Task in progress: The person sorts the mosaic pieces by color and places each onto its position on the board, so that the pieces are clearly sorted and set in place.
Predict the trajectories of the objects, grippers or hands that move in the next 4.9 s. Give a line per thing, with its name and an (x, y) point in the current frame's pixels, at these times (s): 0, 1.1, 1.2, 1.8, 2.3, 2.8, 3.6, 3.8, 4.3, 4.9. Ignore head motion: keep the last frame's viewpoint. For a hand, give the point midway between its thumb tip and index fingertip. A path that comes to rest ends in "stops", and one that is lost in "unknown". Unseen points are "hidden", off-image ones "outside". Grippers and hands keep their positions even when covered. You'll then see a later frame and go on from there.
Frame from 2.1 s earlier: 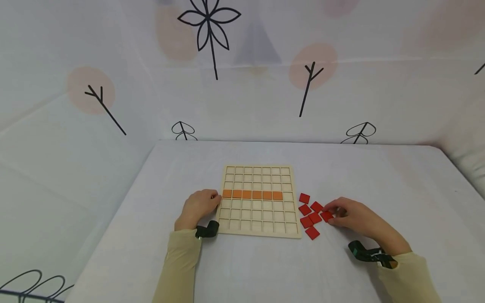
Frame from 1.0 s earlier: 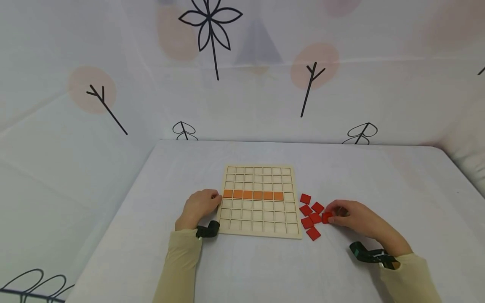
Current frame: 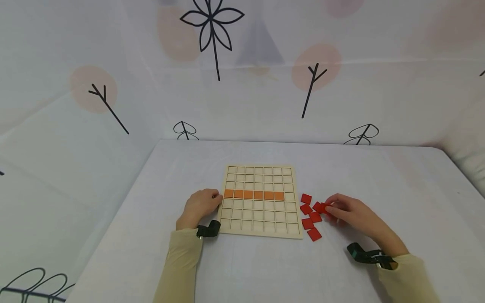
red square mosaic tile: (326, 208) (282, 202) (278, 202) (257, 197) (246, 195) (238, 199) (230, 202) stops
right hand: (331, 208) (289, 203) (285, 202) (265, 198) (254, 195) (245, 199) (238, 202) stops

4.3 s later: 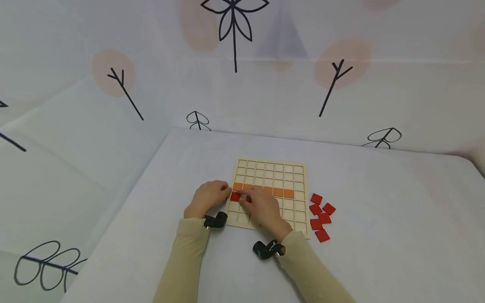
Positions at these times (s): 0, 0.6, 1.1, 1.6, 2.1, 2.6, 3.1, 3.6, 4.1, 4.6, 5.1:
right hand: (245, 198) (245, 198) (247, 195) (249, 195) (258, 195) (291, 199) (312, 194) (327, 195) (335, 200) (337, 207) (338, 211)

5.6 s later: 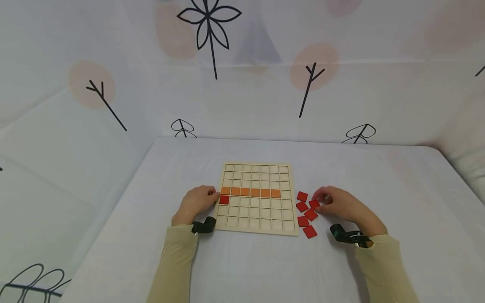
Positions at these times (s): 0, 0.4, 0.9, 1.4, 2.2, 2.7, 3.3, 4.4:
red square mosaic tile: (314, 205) (315, 202) (314, 198) (310, 189) (288, 188) (274, 194) (263, 200) (245, 200)
right hand: (323, 208) (322, 206) (320, 201) (317, 187) (295, 189) (280, 195) (269, 202) (252, 202)

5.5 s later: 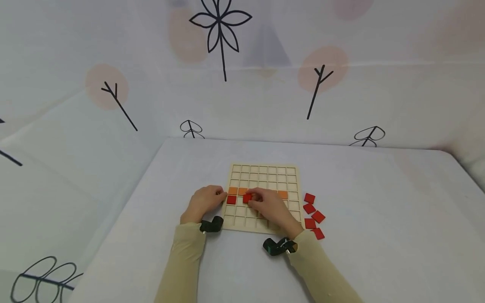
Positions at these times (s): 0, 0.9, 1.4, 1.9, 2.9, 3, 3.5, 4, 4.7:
right hand: (253, 199) (251, 201) (250, 201) (251, 201) (253, 201) (255, 201) (272, 193) (287, 183) (318, 199)

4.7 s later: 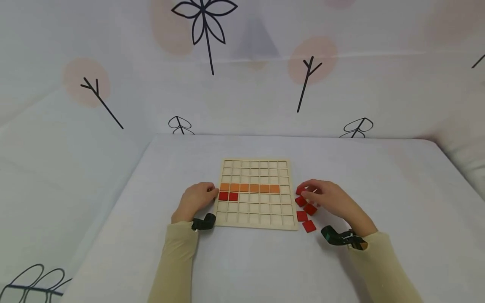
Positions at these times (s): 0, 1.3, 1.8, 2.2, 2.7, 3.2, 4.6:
red square mosaic tile: (310, 209) (309, 209) (309, 209) (310, 208) (310, 208) (307, 202) (282, 194)
right hand: (309, 193) (318, 207) (319, 211) (319, 210) (317, 209) (314, 201) (289, 196)

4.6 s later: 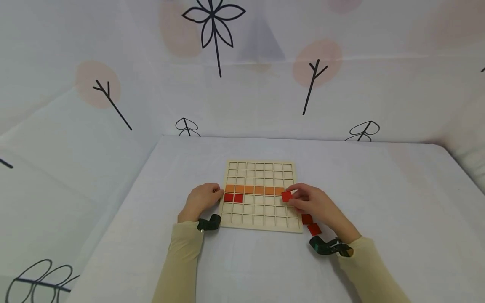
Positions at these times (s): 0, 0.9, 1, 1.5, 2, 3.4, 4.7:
red square mosaic tile: (287, 196) (263, 192) (262, 192) (257, 192) (253, 195) (249, 198) (249, 198)
right hand: (294, 198) (271, 194) (269, 194) (264, 193) (261, 196) (258, 199) (263, 195)

